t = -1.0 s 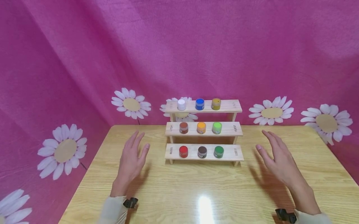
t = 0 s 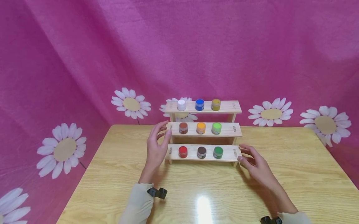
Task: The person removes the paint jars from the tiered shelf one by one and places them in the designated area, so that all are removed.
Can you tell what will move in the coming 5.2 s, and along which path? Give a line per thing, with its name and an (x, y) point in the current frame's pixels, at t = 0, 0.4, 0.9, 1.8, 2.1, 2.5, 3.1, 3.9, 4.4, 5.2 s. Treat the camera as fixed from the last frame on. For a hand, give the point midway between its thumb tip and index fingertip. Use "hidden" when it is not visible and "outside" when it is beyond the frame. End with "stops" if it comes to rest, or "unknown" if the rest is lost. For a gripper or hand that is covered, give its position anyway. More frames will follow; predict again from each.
white paint jar: (181, 105) (181, 105) (181, 105) (181, 105) (181, 105) (178, 107) (167, 114) (154, 132) (154, 138) (157, 143)
left hand: (172, 125) (174, 118) (179, 106) (183, 103) (183, 103) (181, 106) (170, 113) (156, 130) (156, 137) (160, 141)

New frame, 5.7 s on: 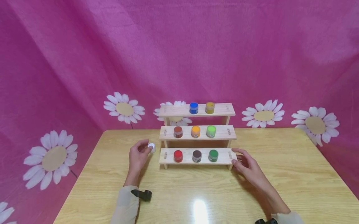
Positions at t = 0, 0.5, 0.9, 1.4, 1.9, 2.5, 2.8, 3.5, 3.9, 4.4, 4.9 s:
blue paint jar: (194, 108) (194, 108) (194, 108) (194, 108) (194, 108) (194, 108) (193, 108) (187, 111) (178, 115) (168, 125) (159, 133)
left hand: (154, 143) (156, 137) (162, 133) (174, 120) (186, 111) (195, 105) (196, 105) (190, 109) (182, 113) (171, 122) (162, 130)

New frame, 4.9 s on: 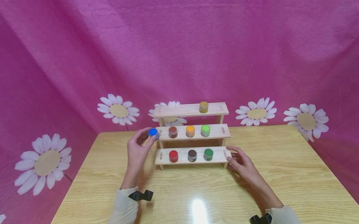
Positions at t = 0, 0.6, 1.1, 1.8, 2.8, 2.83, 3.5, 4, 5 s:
blue paint jar: (154, 134) (140, 138) (134, 143) (134, 148) stops
left hand: (157, 131) (144, 135) (138, 139) (138, 146) (137, 141) (138, 140) (153, 136) (172, 131) (195, 110)

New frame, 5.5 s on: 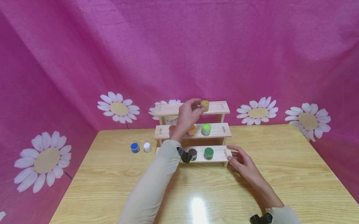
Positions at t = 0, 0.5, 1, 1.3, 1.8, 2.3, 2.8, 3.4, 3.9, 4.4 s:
mustard yellow paint jar: (205, 106) (204, 106) (201, 107) (196, 110) (185, 115) (169, 124) (152, 133) (132, 139) (121, 144) (122, 148)
left hand: (204, 104) (206, 104) (203, 105) (199, 108) (187, 114) (173, 122) (155, 131) (136, 136) (126, 141) (126, 145)

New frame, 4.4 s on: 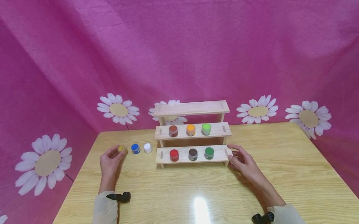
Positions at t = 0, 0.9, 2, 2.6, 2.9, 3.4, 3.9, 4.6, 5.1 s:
reddish-brown paint jar: (173, 131) (173, 131) (173, 131) (173, 131) (173, 131) (173, 130) (171, 132) (155, 142) (147, 152)
left hand: (127, 146) (126, 147) (140, 137) (158, 136) (168, 131) (177, 127) (175, 129) (161, 139) (153, 148)

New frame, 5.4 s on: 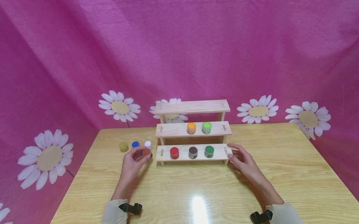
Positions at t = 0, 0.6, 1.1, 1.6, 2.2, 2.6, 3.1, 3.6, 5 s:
orange paint jar: (191, 128) (191, 128) (191, 128) (191, 128) (191, 128) (191, 128) (191, 128) (191, 128) (164, 141)
left hand: (152, 150) (152, 154) (153, 152) (159, 143) (175, 135) (184, 129) (193, 125) (194, 125) (168, 137)

